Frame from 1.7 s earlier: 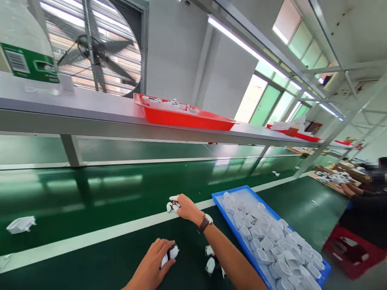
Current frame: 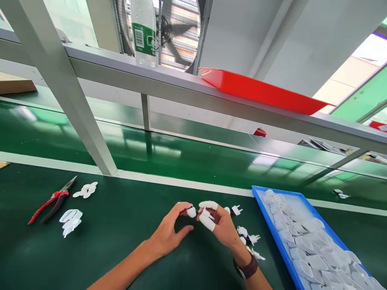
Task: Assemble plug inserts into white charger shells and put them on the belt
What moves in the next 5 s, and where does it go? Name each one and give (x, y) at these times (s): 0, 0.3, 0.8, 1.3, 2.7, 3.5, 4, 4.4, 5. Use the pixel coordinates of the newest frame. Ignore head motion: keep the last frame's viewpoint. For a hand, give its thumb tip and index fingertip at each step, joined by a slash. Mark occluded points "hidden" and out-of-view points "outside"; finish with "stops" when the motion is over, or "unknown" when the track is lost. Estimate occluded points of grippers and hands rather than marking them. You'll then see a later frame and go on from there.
white wired plug insert: (198, 213) (186, 205) (197, 200) (203, 200) (195, 203) stops
white charger shell: (198, 205) (192, 203) (184, 199) (183, 207) (184, 209) (186, 208) stops
left hand: (190, 226)/(191, 207) (184, 213)/(186, 204) (188, 221)/(185, 204) (182, 213)/(186, 203) (182, 205)/(187, 210) (185, 211)/(189, 209) (184, 210)/(189, 209) (184, 209)/(190, 210) (183, 221)/(188, 205)
right hand: (200, 217)/(199, 205) (191, 217)/(191, 203) (195, 220)/(193, 208) (202, 216)/(201, 206) (195, 224)/(190, 211) (192, 223)/(187, 211) stops

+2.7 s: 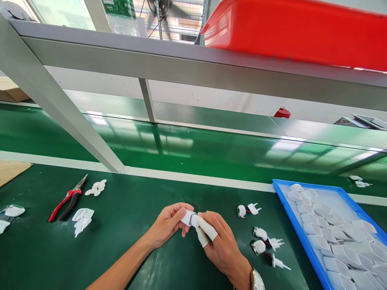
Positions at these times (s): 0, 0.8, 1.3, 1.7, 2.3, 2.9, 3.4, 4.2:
white wired plug insert: (196, 221) (197, 224) (199, 217) (202, 220) (211, 215) (210, 224) hidden (193, 161)
white charger shell: (187, 217) (191, 221) (193, 213) (197, 218) (204, 213) (203, 220) (227, 264) (183, 159)
left hand: (187, 208)/(194, 212) (191, 216)/(197, 211) (189, 215)/(197, 212) (189, 214)/(197, 213) (190, 224)/(196, 207) (189, 222)/(195, 209) (190, 224)/(196, 211) (175, 160)/(174, 156)
right hand: (203, 228)/(197, 216) (200, 228)/(193, 216) (200, 227)/(195, 216) (200, 229)/(193, 216) (200, 225)/(195, 215) (199, 226)/(193, 216) (199, 227)/(195, 217) (199, 232)/(189, 226)

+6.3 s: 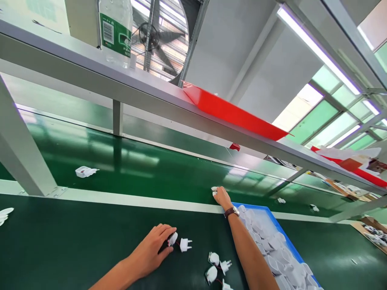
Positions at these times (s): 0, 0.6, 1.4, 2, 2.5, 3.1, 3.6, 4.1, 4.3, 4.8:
white wired plug insert: (180, 242) (185, 247) (189, 253) (154, 251) (154, 251) (165, 245) (160, 253) (153, 252) stops
white wired plug insert: (215, 192) (215, 237) stops
white charger shell: hidden (244, 215) (150, 240) (143, 240) (144, 236) (143, 241) (145, 247) stops
left hand: (168, 246)/(177, 231) (176, 249)/(184, 236) (149, 246)/(156, 236) (149, 266)/(152, 241) (146, 261)/(148, 231) (142, 244)/(150, 233) (141, 253)/(151, 235) (140, 253)/(151, 239) stops
right hand: (210, 191)/(211, 188) (237, 223)/(234, 216) (189, 256)/(184, 232) (157, 257)/(153, 237) (157, 258)/(157, 238) (169, 249)/(164, 237) (163, 257)/(160, 244) (162, 261)/(153, 250) (162, 261)/(153, 249) (163, 259)/(154, 246)

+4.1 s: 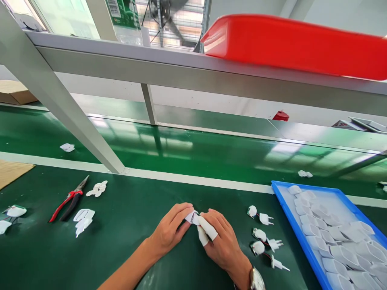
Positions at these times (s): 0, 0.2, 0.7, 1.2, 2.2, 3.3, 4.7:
white wired plug insert: (197, 219) (197, 218) (197, 218) (197, 219) (203, 224) (203, 218) (189, 160)
white charger shell: (190, 217) (190, 216) (190, 217) (191, 219) (192, 221) (193, 217) (182, 161)
left hand: (187, 219)/(194, 210) (188, 219)/(195, 210) (188, 220)/(195, 212) (189, 222)/(195, 212) (191, 223)/(195, 213) (192, 224)/(193, 212) (180, 164)/(180, 159)
right hand: (206, 228)/(197, 219) (206, 228)/(197, 218) (206, 226)/(198, 216) (204, 226)/(196, 215) (203, 226)/(199, 212) (201, 226)/(198, 213) (202, 221)/(197, 212)

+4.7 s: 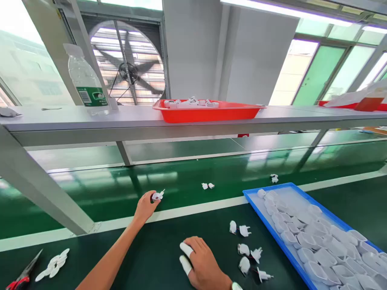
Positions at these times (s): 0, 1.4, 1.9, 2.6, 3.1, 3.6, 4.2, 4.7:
white wired plug insert: (161, 194) (88, 208) (88, 208) (88, 208) (88, 208) (88, 208) hidden hidden
white charger shell: (155, 197) (83, 210) (83, 210) (83, 210) (83, 210) (83, 210) hidden hidden
white wired plug insert: (207, 185) (210, 248) (188, 257) (122, 269) (145, 242) (138, 254) (134, 253) (152, 236)
white charger shell: hidden (241, 221) (163, 244) (159, 244) (159, 244) (159, 244) (165, 251) (166, 253)
left hand: (158, 201)/(158, 195) (209, 251)/(208, 226) (167, 249)/(168, 231) (171, 269)/(167, 257) (168, 252)/(174, 250) (164, 248)/(170, 251) (167, 255)/(168, 242) (170, 261)/(173, 238)
right hand: (186, 257)/(179, 248) (248, 231)/(234, 220) (206, 257)/(198, 243) (180, 244)/(175, 245) (182, 261)/(176, 246) (177, 268)/(172, 251) (185, 253)/(180, 242) (187, 253)/(182, 243)

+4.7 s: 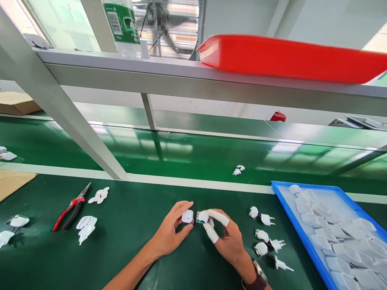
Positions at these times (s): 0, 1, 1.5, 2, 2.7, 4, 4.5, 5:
white wired plug insert: (204, 217) (196, 221) (196, 221) (198, 223) (196, 222) (201, 225) (154, 155) (153, 156)
white charger shell: (187, 216) (189, 219) (188, 219) (191, 222) (191, 223) (196, 225) (149, 159) (147, 161)
left hand: (191, 223)/(194, 205) (188, 223)/(191, 214) (189, 223)/(192, 215) (190, 225)/(193, 217) (191, 225)/(196, 217) (192, 228)/(198, 215) (151, 159)/(150, 156) unknown
right hand: (209, 223)/(206, 214) (203, 234)/(197, 222) (204, 232)/(197, 219) (202, 230)/(195, 219) (199, 230)/(193, 223) (201, 231)/(193, 221) (202, 229)/(193, 220) (211, 226)/(208, 218)

